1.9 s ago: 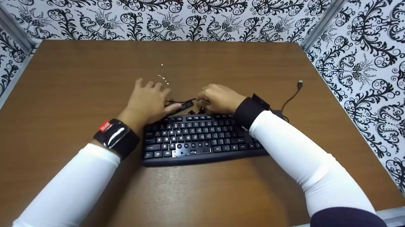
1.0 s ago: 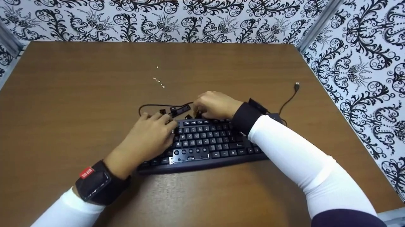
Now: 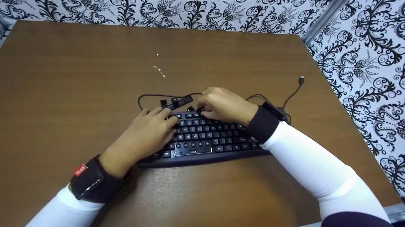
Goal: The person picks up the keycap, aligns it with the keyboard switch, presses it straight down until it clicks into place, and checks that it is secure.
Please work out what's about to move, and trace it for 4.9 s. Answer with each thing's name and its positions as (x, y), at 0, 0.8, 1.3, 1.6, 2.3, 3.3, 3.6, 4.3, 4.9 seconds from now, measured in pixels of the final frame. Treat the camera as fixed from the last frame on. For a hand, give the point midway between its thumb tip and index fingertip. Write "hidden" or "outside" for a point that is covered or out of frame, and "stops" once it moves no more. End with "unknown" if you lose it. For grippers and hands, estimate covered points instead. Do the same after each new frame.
small black keycap: (201, 110) (203, 128) (207, 137) (207, 141) stops
right hand: (202, 113) (202, 130) (206, 139) (206, 144) (207, 145) stops

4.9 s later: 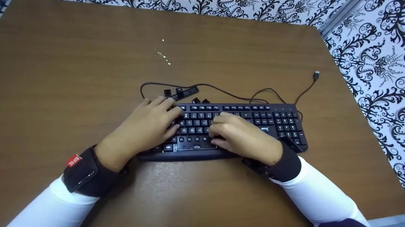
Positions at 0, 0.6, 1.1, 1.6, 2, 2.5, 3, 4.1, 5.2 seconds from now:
small black keycap: (179, 90) (179, 90) (179, 90) (178, 90) (176, 90) (174, 88) (174, 89) (171, 87) (201, 90)
right hand: (213, 142) (204, 111) (188, 89) (180, 91) (180, 92) (178, 89) (179, 92) (175, 89) (202, 94)

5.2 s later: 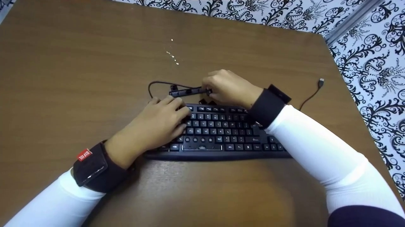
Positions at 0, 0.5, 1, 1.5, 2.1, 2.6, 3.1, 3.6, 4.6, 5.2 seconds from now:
small black keycap: (209, 91) (219, 114) (220, 118) (220, 118) (219, 119) (212, 134) (211, 139) stops
right hand: (209, 95) (218, 117) (219, 122) (218, 123) (218, 123) (212, 136) (212, 142) stops

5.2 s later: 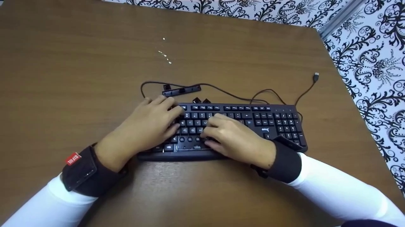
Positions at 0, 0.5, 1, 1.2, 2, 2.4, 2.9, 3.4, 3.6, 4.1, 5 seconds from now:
small black keycap: (197, 100) (197, 100) (197, 100) (197, 100) (197, 100) (197, 100) (196, 100) (198, 97) (198, 95) (198, 94) (200, 92)
right hand: (204, 142) (207, 142) (207, 144) (207, 144) (204, 134) (199, 97) (197, 100) (200, 98) (202, 97) (201, 98) (203, 94)

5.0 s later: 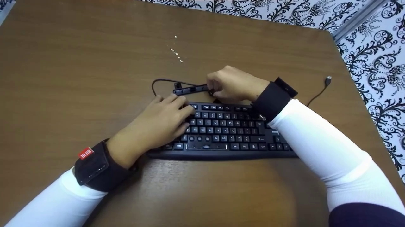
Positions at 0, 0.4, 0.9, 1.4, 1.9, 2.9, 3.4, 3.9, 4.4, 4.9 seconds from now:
small black keycap: (211, 92) (214, 94) (214, 93) (215, 94) (215, 93) (215, 93) (213, 110) (193, 137) stops
right hand: (214, 94) (219, 96) (217, 98) (218, 97) (216, 98) (216, 97) (211, 112) (194, 139) (192, 140) (190, 142)

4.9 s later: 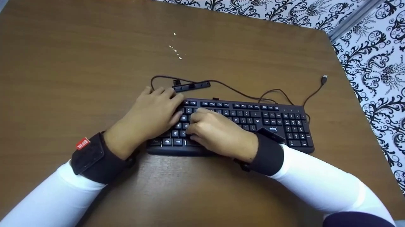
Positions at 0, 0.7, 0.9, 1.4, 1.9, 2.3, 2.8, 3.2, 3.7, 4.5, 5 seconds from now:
small black keycap: (216, 99) (216, 99) (216, 99) (216, 99) (215, 98) (215, 96) (214, 92) (214, 91) (217, 88) (221, 88) (222, 88)
right hand: (190, 138) (198, 120) (213, 97) (214, 97) (214, 97) (215, 94) (215, 93) (215, 95) (219, 91) stops

